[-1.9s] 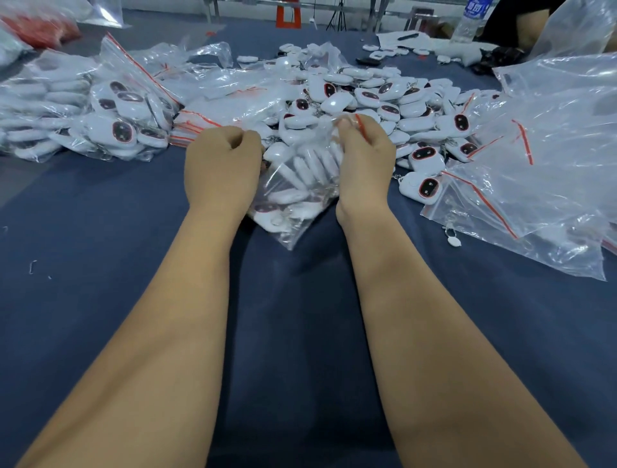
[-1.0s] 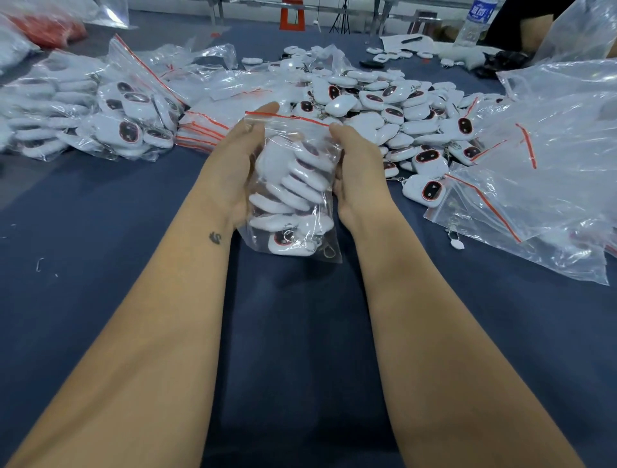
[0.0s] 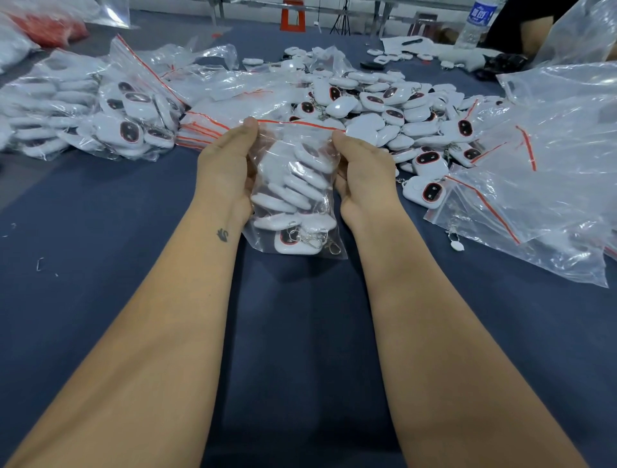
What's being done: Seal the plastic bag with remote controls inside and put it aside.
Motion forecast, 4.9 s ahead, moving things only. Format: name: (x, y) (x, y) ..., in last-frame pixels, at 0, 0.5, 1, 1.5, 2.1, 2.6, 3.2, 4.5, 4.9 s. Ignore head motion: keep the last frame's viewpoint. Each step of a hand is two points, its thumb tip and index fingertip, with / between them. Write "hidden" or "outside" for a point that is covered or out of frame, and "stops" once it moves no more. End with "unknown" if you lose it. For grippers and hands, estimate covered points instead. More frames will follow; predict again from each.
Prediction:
clear zip bag full of white remotes: (294, 188) (294, 191) (297, 196) (295, 192) (297, 195) (296, 196) (298, 196) (301, 196) (131, 149)
left hand: (257, 123)/(264, 134) (255, 130)/(262, 140) (269, 131)/(275, 144) (284, 133)/(282, 148) (298, 143)/(297, 147) (300, 150)/(295, 140) (295, 142)/(297, 150) (266, 137)/(284, 157) (57, 66)/(87, 84)
right hand: (329, 143)/(327, 147) (329, 143)/(330, 146) (325, 144)/(321, 155) (311, 146)/(309, 148) (307, 147)/(332, 140) (301, 149)/(320, 122) (306, 144)/(330, 132) (313, 130)/(326, 118) (120, 150)/(148, 108)

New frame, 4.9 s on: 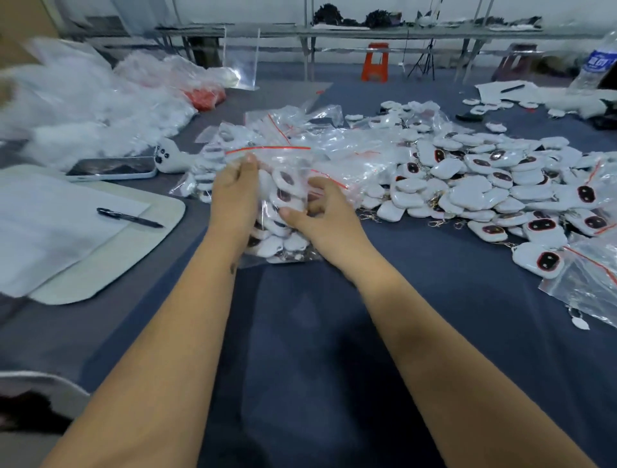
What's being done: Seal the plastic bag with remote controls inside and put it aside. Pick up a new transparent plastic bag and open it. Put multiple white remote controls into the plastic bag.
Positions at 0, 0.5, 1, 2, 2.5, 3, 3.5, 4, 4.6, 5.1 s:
clear zip bag full of white remotes: (278, 205) (234, 204) stops
clear zip bag with red strip: hidden (364, 166) (369, 176) (378, 187) (380, 187) (361, 182) (374, 182) (349, 189) (351, 194) (353, 197)
white keychain remote: hidden hidden hidden hidden hidden hidden hidden (420, 227) (429, 204) (414, 215)
left hand: (250, 153)/(266, 164) (325, 194)/(341, 146) (375, 188)/(372, 203) (415, 216)/(417, 213) (408, 218)/(408, 216) (356, 197)/(369, 182) (365, 219)/(375, 199) (352, 212)/(344, 179) (387, 224)/(389, 204) (387, 210)/(401, 204)
right hand: (280, 211)/(300, 179) (345, 209)/(343, 184) (400, 210)/(400, 198) (410, 206)/(410, 222) (413, 212)/(411, 212) (440, 204)/(433, 193) (419, 228)/(412, 192) (410, 228)/(421, 217) (423, 207)/(436, 192) (408, 224)/(412, 203)

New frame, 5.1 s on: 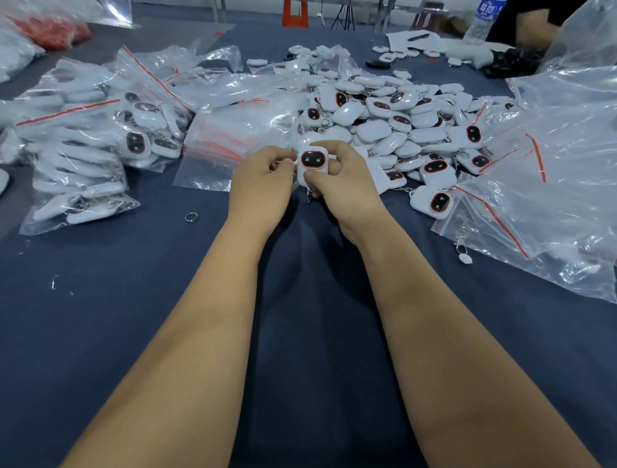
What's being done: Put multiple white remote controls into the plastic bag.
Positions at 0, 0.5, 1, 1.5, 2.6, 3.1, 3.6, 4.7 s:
clear zip bag with red strip: (236, 147) (234, 145) (236, 146) (236, 146) (239, 146) (232, 149) (226, 156) (233, 155)
white keychain remote: (312, 166) (307, 164) (310, 166) (308, 164) (322, 143) (303, 163) (290, 178) (242, 177)
left hand: (281, 161)/(297, 154) (292, 165)/(302, 163) (299, 169)/(306, 165) (303, 162)/(307, 162) (287, 171)/(293, 143) (291, 155)/(293, 139) (271, 150)/(284, 148) (300, 175)/(308, 190)
right hand: (307, 176)/(308, 152) (299, 174)/(301, 159) (311, 166)/(305, 157) (310, 170)/(301, 155) (333, 157)/(343, 135) (322, 170)/(325, 145) (325, 161)/(322, 138) (356, 152)/(357, 140)

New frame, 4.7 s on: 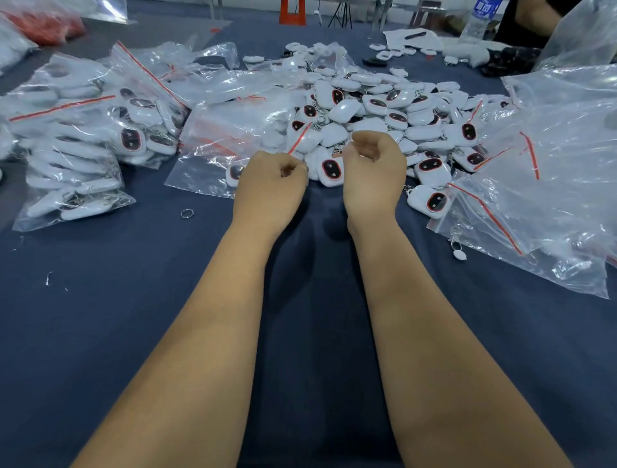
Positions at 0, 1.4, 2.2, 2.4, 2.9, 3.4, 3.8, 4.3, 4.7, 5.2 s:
clear zip bag with red strip: (229, 151) (231, 152) (231, 151) (231, 152) (231, 151) (229, 151) (230, 152) (228, 156) (206, 146) (221, 157)
white keychain remote: (238, 174) (236, 171) (235, 172) (235, 172) (234, 171) hidden hidden hidden hidden (213, 179)
white keychain remote: (330, 168) (309, 161) (309, 166) (309, 166) (306, 164) (305, 163) (326, 132) (300, 166) hidden hidden
left hand: (296, 172)/(304, 187) (305, 164)/(314, 162) (303, 165)/(311, 159) (304, 167)/(312, 160) (300, 163)/(307, 160) (284, 158)/(298, 144) (297, 179)/(288, 121) (289, 144)/(296, 139) (192, 127)/(193, 120) (271, 172)/(289, 157)
right hand: (352, 149)/(353, 137) (305, 178)/(306, 155) (313, 166)/(306, 154) (314, 169)/(306, 157) (312, 169)/(304, 155) (306, 165)/(302, 152) (328, 144)/(336, 129) (305, 160)/(294, 159) (343, 169)/(338, 145) (319, 176)/(328, 164)

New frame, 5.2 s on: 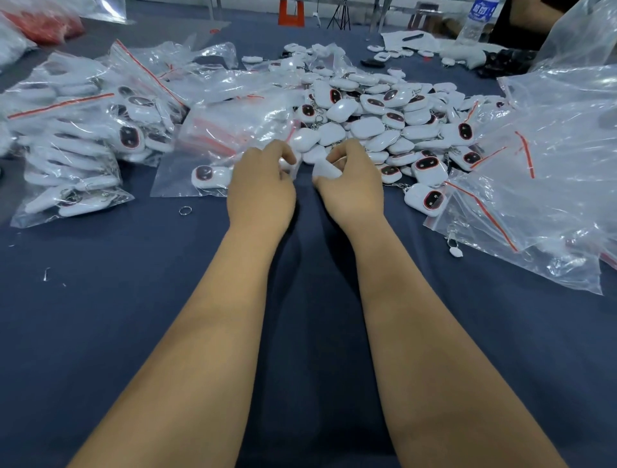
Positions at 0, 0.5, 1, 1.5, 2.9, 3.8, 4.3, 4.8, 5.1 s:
clear zip bag with red strip: (220, 154) (219, 152) (224, 149) (226, 149) (227, 149) (232, 153) (237, 157) (235, 154) (225, 159)
white keychain remote: (211, 177) (207, 177) (215, 175) (219, 174) (217, 174) (221, 181) (222, 184) (223, 187) (209, 186)
white keychain remote: (327, 171) (321, 142) (297, 148) (307, 152) (304, 162) (303, 168) (274, 181) (256, 185) (246, 183)
white keychain remote: (389, 174) (389, 174) (389, 174) (389, 174) (389, 174) (389, 174) (389, 174) (369, 173) (360, 172)
left hand: (269, 170)/(287, 156) (277, 163)/(293, 157) (274, 149)/(286, 165) (304, 152)/(312, 169) (299, 155)/(304, 161) (293, 137)/(298, 133) (225, 126)/(239, 120) (312, 177)/(333, 172) (309, 179)/(323, 178)
right hand: (317, 174)/(325, 162) (313, 152)/(322, 135) (306, 163)/(299, 136) (303, 168)/(303, 153) (305, 166)/(296, 159) (308, 152)/(312, 151) (279, 162)/(272, 179) (363, 179)/(387, 154) (363, 179)/(371, 153)

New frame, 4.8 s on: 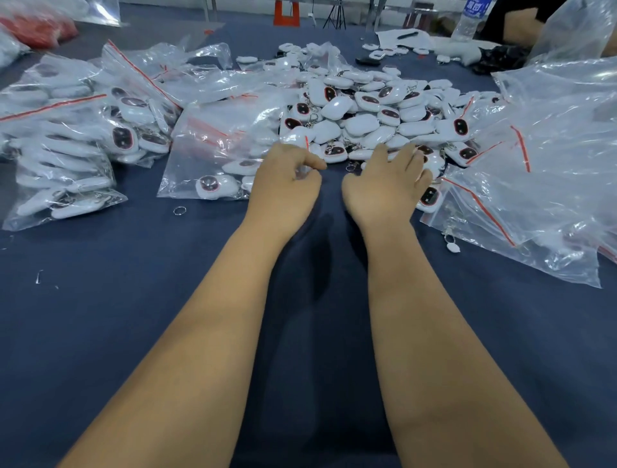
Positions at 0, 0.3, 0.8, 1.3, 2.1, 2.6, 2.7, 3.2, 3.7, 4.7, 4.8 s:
clear zip bag with red strip: (228, 152) (219, 158) (197, 172) stops
white keychain remote: (217, 186) (204, 185) (177, 186) stops
white keychain remote: (242, 167) (230, 167) (205, 170) stops
white keychain remote: (251, 183) (241, 182) (222, 181) (222, 181) (222, 181) (222, 181) (222, 181) (222, 181) (222, 181) hidden hidden
white keychain remote: (364, 169) (355, 168) (325, 149) (304, 154) (300, 162) (307, 159) (307, 159) (308, 161) (305, 159) (297, 144) (296, 159)
left hand: (307, 175)/(328, 169) (304, 177)/(318, 176) (288, 155)/(298, 129) (305, 176)/(311, 159) (298, 177)/(306, 148) (307, 173)/(307, 137) (306, 174)/(306, 140) (303, 171)/(317, 152) (295, 158)/(299, 150) (253, 148)/(255, 136) (270, 170)/(253, 157)
right hand: (359, 176)/(382, 151) (359, 176)/(366, 150) (317, 156)/(340, 118) (312, 163)/(315, 134) (312, 172)/(304, 148) (310, 165)/(308, 146) (309, 164)/(308, 146) (309, 164)/(306, 149) (308, 166)/(305, 147) (313, 149)/(314, 152) (316, 150)/(316, 153)

